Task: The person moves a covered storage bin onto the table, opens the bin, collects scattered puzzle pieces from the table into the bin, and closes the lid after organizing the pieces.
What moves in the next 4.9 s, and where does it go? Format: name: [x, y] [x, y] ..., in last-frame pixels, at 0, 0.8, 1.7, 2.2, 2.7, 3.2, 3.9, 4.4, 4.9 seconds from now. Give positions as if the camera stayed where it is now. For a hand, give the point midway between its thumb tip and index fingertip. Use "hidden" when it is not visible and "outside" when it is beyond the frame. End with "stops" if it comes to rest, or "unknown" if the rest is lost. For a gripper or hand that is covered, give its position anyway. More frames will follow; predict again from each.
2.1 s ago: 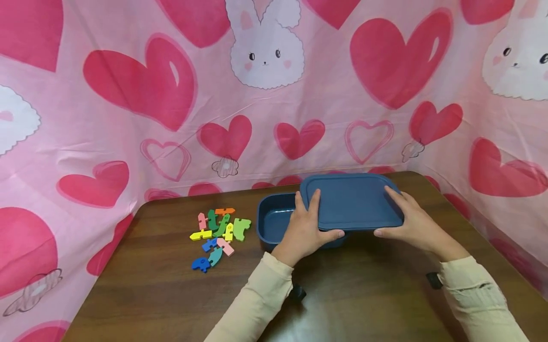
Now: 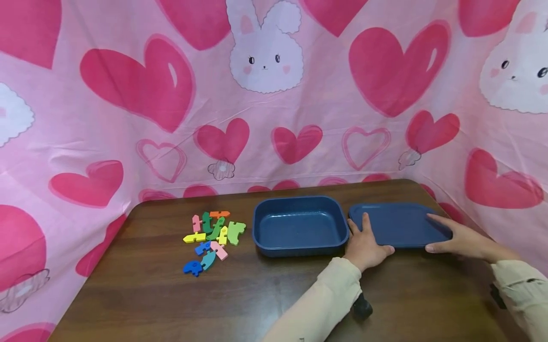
left hand: [382, 231] [378, 233] [386, 228] [342, 227] unknown
right hand: [432, 233] [425, 237] [407, 225] [356, 225] [331, 228] [330, 227] unknown

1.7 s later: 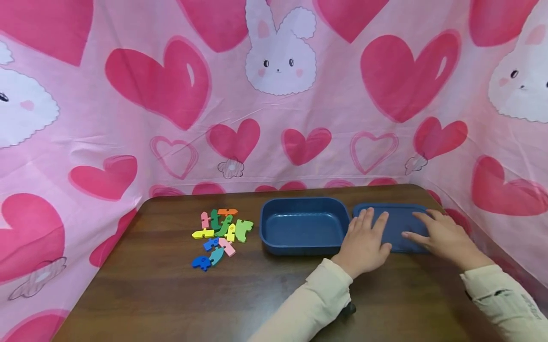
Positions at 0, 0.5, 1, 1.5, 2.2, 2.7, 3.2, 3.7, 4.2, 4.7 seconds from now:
long yellow puzzle piece: [204, 234] [204, 234] [204, 234] [204, 234] [204, 234] [204, 233] [206, 232] [209, 228] [223, 221] [247, 218]
left hand: [392, 230] [349, 228] unknown
right hand: [413, 228] [363, 227] [338, 228] [337, 228] unknown

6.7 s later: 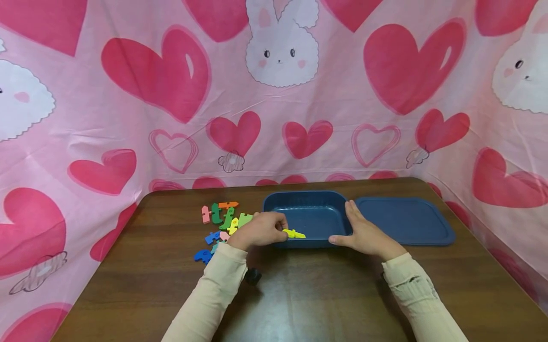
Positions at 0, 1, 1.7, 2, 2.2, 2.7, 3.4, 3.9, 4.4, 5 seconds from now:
long yellow puzzle piece: [294, 234] [317, 234] stops
pink puzzle piece: [205, 214] [205, 214] [205, 214] [205, 214] [205, 213] [202, 214] [202, 212] [219, 205] [248, 199] [288, 191]
left hand: [286, 237] [302, 224] [220, 213] [205, 221] [202, 224] [191, 225] [193, 220] [210, 210] [240, 202] [281, 193]

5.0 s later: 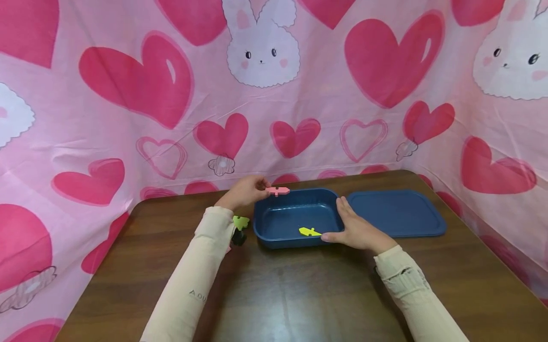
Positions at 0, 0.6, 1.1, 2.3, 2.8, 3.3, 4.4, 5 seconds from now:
pink puzzle piece: [277, 191] [303, 185] [315, 195] [318, 210] stops
dark green puzzle piece: [207, 218] [207, 218] [207, 218] [207, 218] [207, 218] [207, 218] [204, 215] [219, 205]
left hand: [270, 193] [297, 187] [308, 195] [313, 201] [266, 188] [206, 219] [189, 228] [208, 211]

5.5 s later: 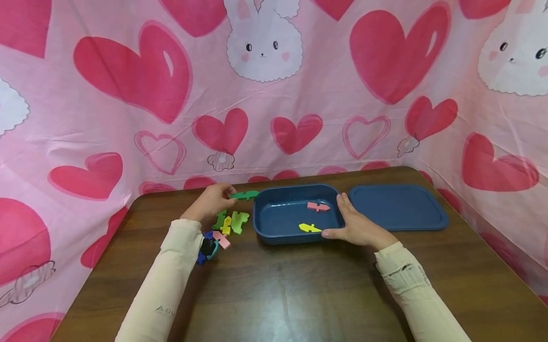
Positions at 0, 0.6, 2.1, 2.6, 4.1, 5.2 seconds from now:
dark green puzzle piece: [245, 195] [282, 191] [321, 214] stops
orange puzzle piece: [224, 204] [224, 204] [224, 204] [224, 204] [227, 192] [309, 193]
left hand: [234, 200] [272, 192] [314, 214] [307, 198] [220, 197] [302, 195]

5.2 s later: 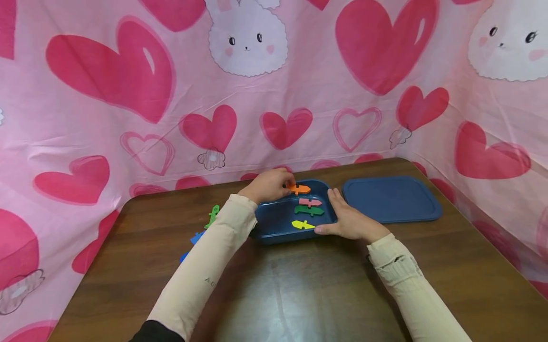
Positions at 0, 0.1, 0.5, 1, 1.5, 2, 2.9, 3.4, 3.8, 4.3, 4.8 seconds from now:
orange puzzle piece: [300, 189] [301, 189] [302, 188] [311, 210] [311, 219] stops
curved light green puzzle piece: [212, 216] [212, 216] [212, 216] [212, 216] [212, 216] [212, 216] [213, 216] [214, 203] [228, 195] [253, 195] [273, 202]
left hand: [293, 191] [295, 190] [297, 190] [305, 213] [298, 202] [248, 189] [208, 216] [209, 204] [224, 197] [249, 195] [269, 201]

